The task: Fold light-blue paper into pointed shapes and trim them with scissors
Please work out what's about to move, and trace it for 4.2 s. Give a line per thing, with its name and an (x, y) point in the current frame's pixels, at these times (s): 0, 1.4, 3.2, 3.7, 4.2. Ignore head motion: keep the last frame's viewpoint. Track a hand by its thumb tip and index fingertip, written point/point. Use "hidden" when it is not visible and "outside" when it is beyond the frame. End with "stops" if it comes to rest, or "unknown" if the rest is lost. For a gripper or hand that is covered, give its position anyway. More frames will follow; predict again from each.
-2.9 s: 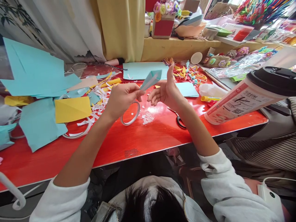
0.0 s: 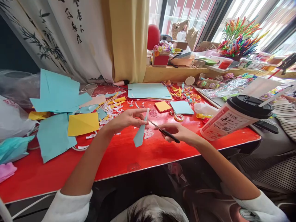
folded light-blue pointed paper: (140, 134) (131, 134) (140, 126) (130, 125) (134, 128)
left hand: (147, 122)/(150, 110) (153, 128)/(156, 124) (143, 120)/(141, 103) (147, 117)/(146, 119) (145, 121)/(146, 120)
right hand: (162, 138)/(154, 130) (170, 140)/(163, 137) unknown

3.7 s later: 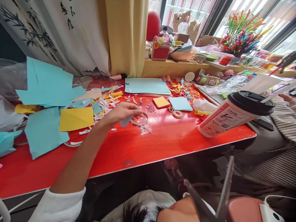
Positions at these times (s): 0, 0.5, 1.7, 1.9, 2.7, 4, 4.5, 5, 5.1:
folded light-blue pointed paper: (126, 120) (130, 124) (149, 122) (150, 123) (152, 126) (154, 130) (155, 131) (147, 130) (146, 129)
black-handled scissors: hidden hidden (158, 126) (158, 127) (158, 127) (160, 128) (160, 127) (161, 125) (164, 123)
left hand: (144, 112)/(143, 114) (142, 117)/(143, 116) (152, 112)/(151, 112) (154, 113)/(149, 111) (156, 115)/(149, 115) (158, 119)/(151, 119) (158, 119)/(151, 120) (153, 118)/(149, 117) (153, 117)/(149, 117)

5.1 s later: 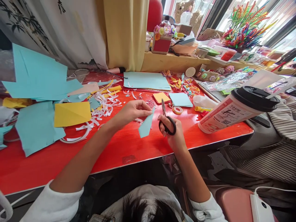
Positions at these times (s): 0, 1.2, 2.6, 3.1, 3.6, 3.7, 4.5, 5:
folded light-blue pointed paper: (147, 125) (150, 101) (141, 100) (141, 102) (144, 99) stops
black-handled scissors: (166, 118) (184, 117) (163, 123) (163, 123) (165, 129) (165, 128) (164, 130) (163, 130)
left hand: (154, 112)/(150, 112) (162, 110)/(162, 111) (152, 101)/(150, 104) (152, 104)/(151, 105) (153, 103)/(150, 103) (152, 102)/(148, 103) (152, 104)/(150, 105) (153, 104)/(150, 105)
right hand: (160, 116)/(159, 123) (168, 113)/(175, 112) (157, 126)/(153, 121) (156, 126)/(154, 121) (157, 136)/(155, 128) (158, 136)/(154, 128) (155, 138)/(156, 133) (154, 138)/(158, 136)

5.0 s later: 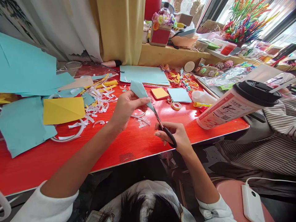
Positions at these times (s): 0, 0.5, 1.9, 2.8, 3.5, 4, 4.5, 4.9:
folded light-blue pointed paper: (141, 92) (140, 90) (150, 136) hidden (123, 139) stops
left hand: (152, 99)/(148, 100) (152, 98)/(148, 100) (149, 112)/(148, 116) (144, 131)/(147, 130) (120, 108)/(121, 106) (107, 91)/(109, 92) (108, 94)/(110, 94) (105, 94)/(111, 94)
right hand: (153, 135)/(157, 132) (153, 133)/(158, 134) (154, 138)/(156, 123) (163, 132)/(158, 116) (161, 130)/(162, 116) stops

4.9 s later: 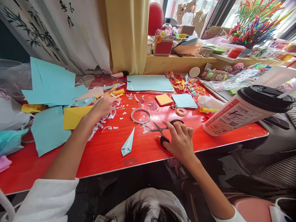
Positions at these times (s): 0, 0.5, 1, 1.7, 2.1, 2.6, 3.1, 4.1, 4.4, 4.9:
black-handled scissors: (162, 130) (162, 130) (162, 130) (163, 129) (164, 129) (163, 129) (163, 129) (163, 129) (169, 126) (176, 122)
right hand: (164, 134)/(164, 122) (164, 135)/(164, 122) (165, 135)/(164, 122) (164, 134)/(165, 121) (163, 133)/(167, 120) (163, 133)/(166, 120) (163, 134)/(166, 121) (164, 134)/(165, 122) (167, 130)/(173, 117) (172, 127)/(174, 113)

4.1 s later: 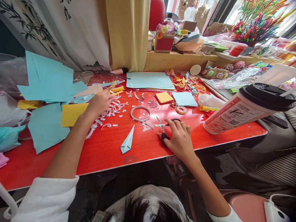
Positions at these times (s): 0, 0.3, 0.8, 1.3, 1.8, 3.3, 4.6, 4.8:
black-handled scissors: (163, 127) (169, 124) (177, 120) (169, 122) stops
small white tape strip: hidden hidden (116, 97) (124, 98) (127, 97) (122, 96) stops
left hand: (115, 98)/(115, 97) (114, 97)/(118, 98) (115, 99)/(118, 96) (121, 98)/(123, 88) (122, 97)/(124, 89) (121, 99)/(124, 94) stops
right hand: (164, 132)/(165, 120) (167, 128)/(173, 115) (172, 125)/(174, 111) (156, 101)/(153, 102) (130, 97)/(130, 100) (123, 97)/(121, 99) (126, 97)/(124, 98) (126, 97)/(123, 97)

